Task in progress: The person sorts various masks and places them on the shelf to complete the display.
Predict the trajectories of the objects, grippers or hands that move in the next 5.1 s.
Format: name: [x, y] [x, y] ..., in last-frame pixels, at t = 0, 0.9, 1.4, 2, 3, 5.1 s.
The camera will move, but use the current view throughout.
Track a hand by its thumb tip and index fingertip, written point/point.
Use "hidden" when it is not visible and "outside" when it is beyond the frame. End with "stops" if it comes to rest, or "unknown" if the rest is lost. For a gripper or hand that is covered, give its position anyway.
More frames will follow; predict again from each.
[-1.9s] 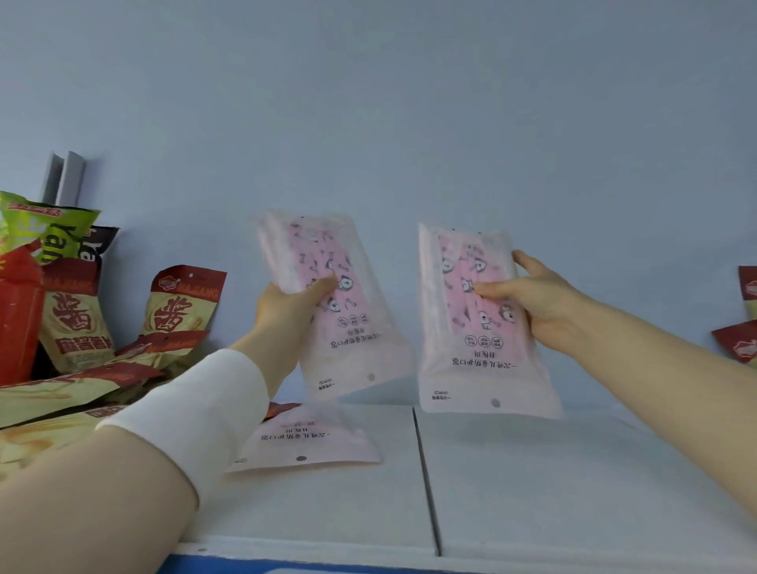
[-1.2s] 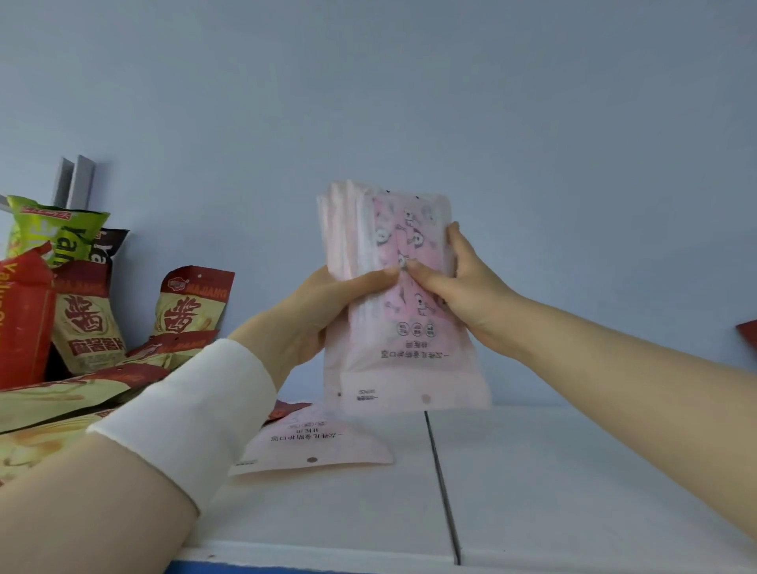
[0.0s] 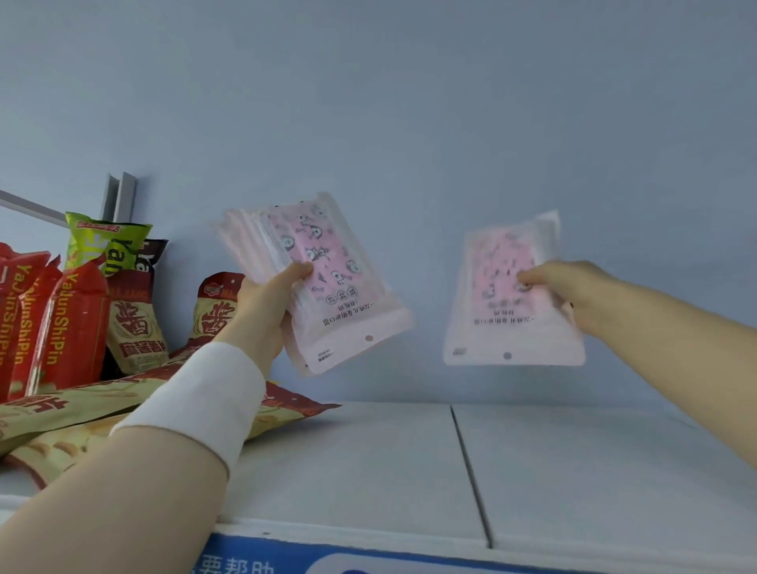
stack of pink mask packs: [305, 286] [435, 300] [498, 382] [539, 361] [571, 385] [642, 446]
pink mask pack: [511, 293] [476, 314] [523, 393] [558, 372] [588, 396] [652, 445]
left hand: [316, 263]/[289, 272] [477, 297]/[444, 250] [532, 367]/[508, 326] [500, 340]/[497, 322] [610, 379]/[551, 331] [641, 360]/[574, 371]
right hand: [512, 287]/[518, 287] [515, 252]/[596, 218] [583, 381]/[561, 322] [604, 353]/[592, 299] [589, 322]/[585, 333] [648, 360]/[643, 384]

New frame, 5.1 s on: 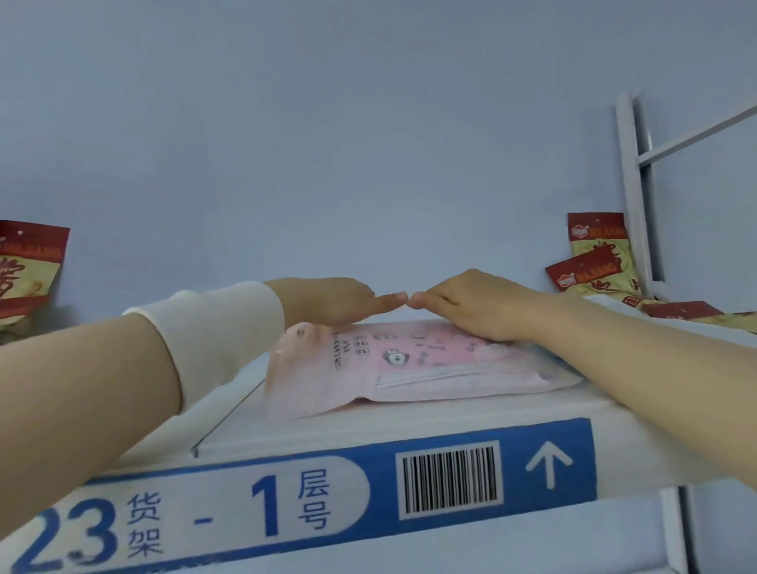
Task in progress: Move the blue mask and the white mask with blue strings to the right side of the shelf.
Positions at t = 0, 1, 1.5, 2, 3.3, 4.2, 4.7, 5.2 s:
stack of pink mask packs: [414, 365] [414, 367] [360, 375] hidden hidden hidden hidden hidden
pink mask pack: [416, 362] [417, 363] [360, 370] hidden hidden hidden hidden hidden
left hand: [404, 295]/[372, 310] [370, 323]/[326, 334] [297, 324]/[255, 267] outside outside outside outside outside
right hand: [410, 295]/[419, 316] [425, 322]/[417, 317] [380, 320]/[373, 276] outside/[200, 506] outside outside outside outside

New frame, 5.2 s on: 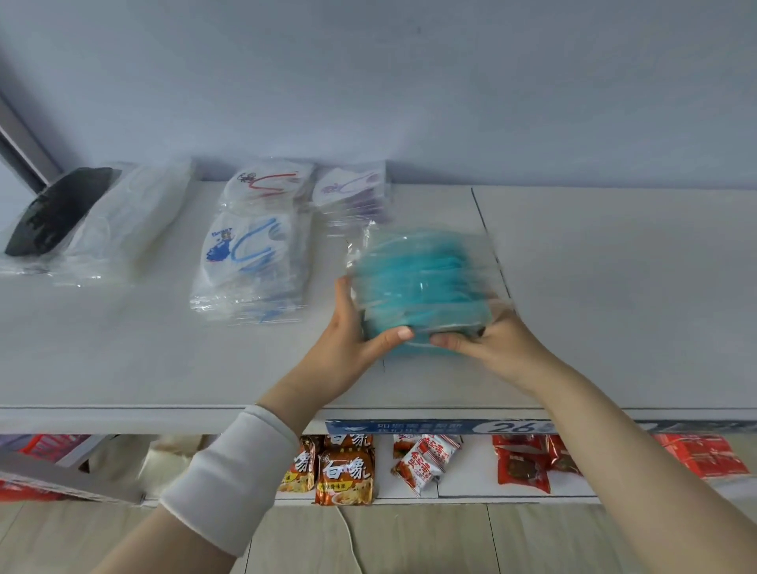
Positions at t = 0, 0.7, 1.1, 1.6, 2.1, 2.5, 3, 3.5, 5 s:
stack of blue masks: [422, 288] outside outside outside outside outside outside outside outside
left hand: [407, 330]/[386, 281] outside/[704, 428] outside outside outside outside outside outside outside
right hand: [431, 340]/[428, 296] outside outside outside outside outside outside outside outside

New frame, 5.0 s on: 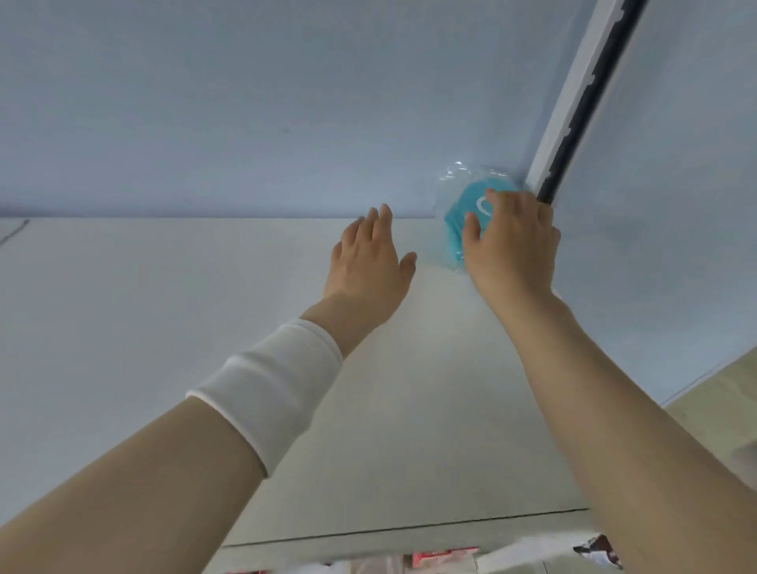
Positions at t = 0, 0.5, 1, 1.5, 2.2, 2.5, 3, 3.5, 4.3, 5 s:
left hand: [409, 247]/[380, 198] [70, 470]/[10, 379] unknown
right hand: [474, 211]/[493, 192] [193, 429]/[213, 355] outside outside outside outside outside outside outside unknown

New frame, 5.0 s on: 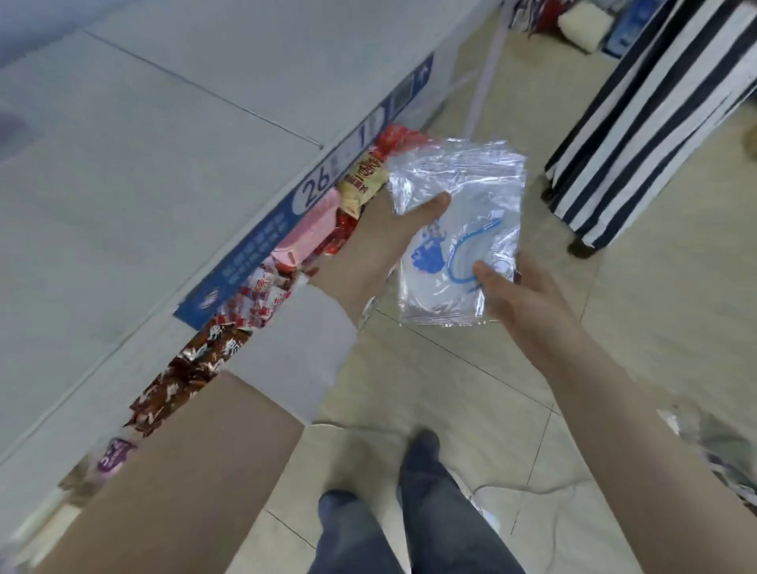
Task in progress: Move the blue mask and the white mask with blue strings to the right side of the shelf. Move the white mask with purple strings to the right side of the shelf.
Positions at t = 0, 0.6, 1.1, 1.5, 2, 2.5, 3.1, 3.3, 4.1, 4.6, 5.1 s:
white masks with blue strings: [459, 237] [561, 235] [592, 116] [587, 2] outside outside outside outside outside hidden hidden
left hand: [459, 190]/[427, 183] [558, 210]/[537, 221] [605, 75]/[565, 111] outside outside outside outside outside outside [415, 82]/[363, 68] [443, 517]/outside
right hand: [470, 262]/[470, 247] [577, 247]/[568, 250] [603, 128]/[597, 134] [602, 13]/[596, 14] outside outside outside outside outside [422, 52]/[383, 6] [408, 412]/[336, 394]

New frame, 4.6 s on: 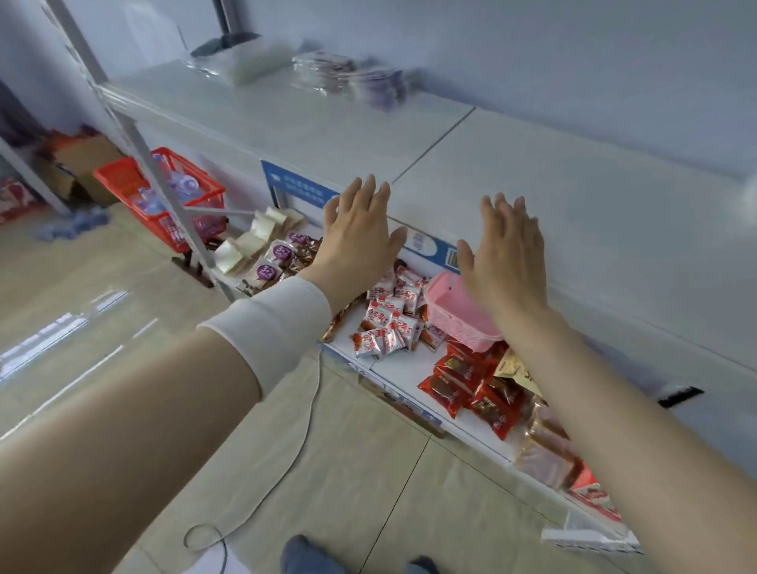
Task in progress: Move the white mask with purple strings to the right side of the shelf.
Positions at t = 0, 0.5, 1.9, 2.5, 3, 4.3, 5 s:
white masks with purple strings: [381, 86] [381, 86] [381, 86] [381, 82] [381, 73] [329, 65] [321, 149]
left hand: [402, 220]/[383, 174] [110, 244]/[85, 208] [307, 72]/[314, 43] [336, 66]/[345, 42] [337, 54]/[344, 29] [321, 52]/[328, 55] [334, 139]/[356, 145]
right hand: [463, 236]/[489, 192] [175, 248]/[192, 210] [341, 83]/[366, 67] [374, 80]/[397, 96] [376, 77]/[384, 83] [321, 93]/[336, 81] [290, 162]/[321, 171]

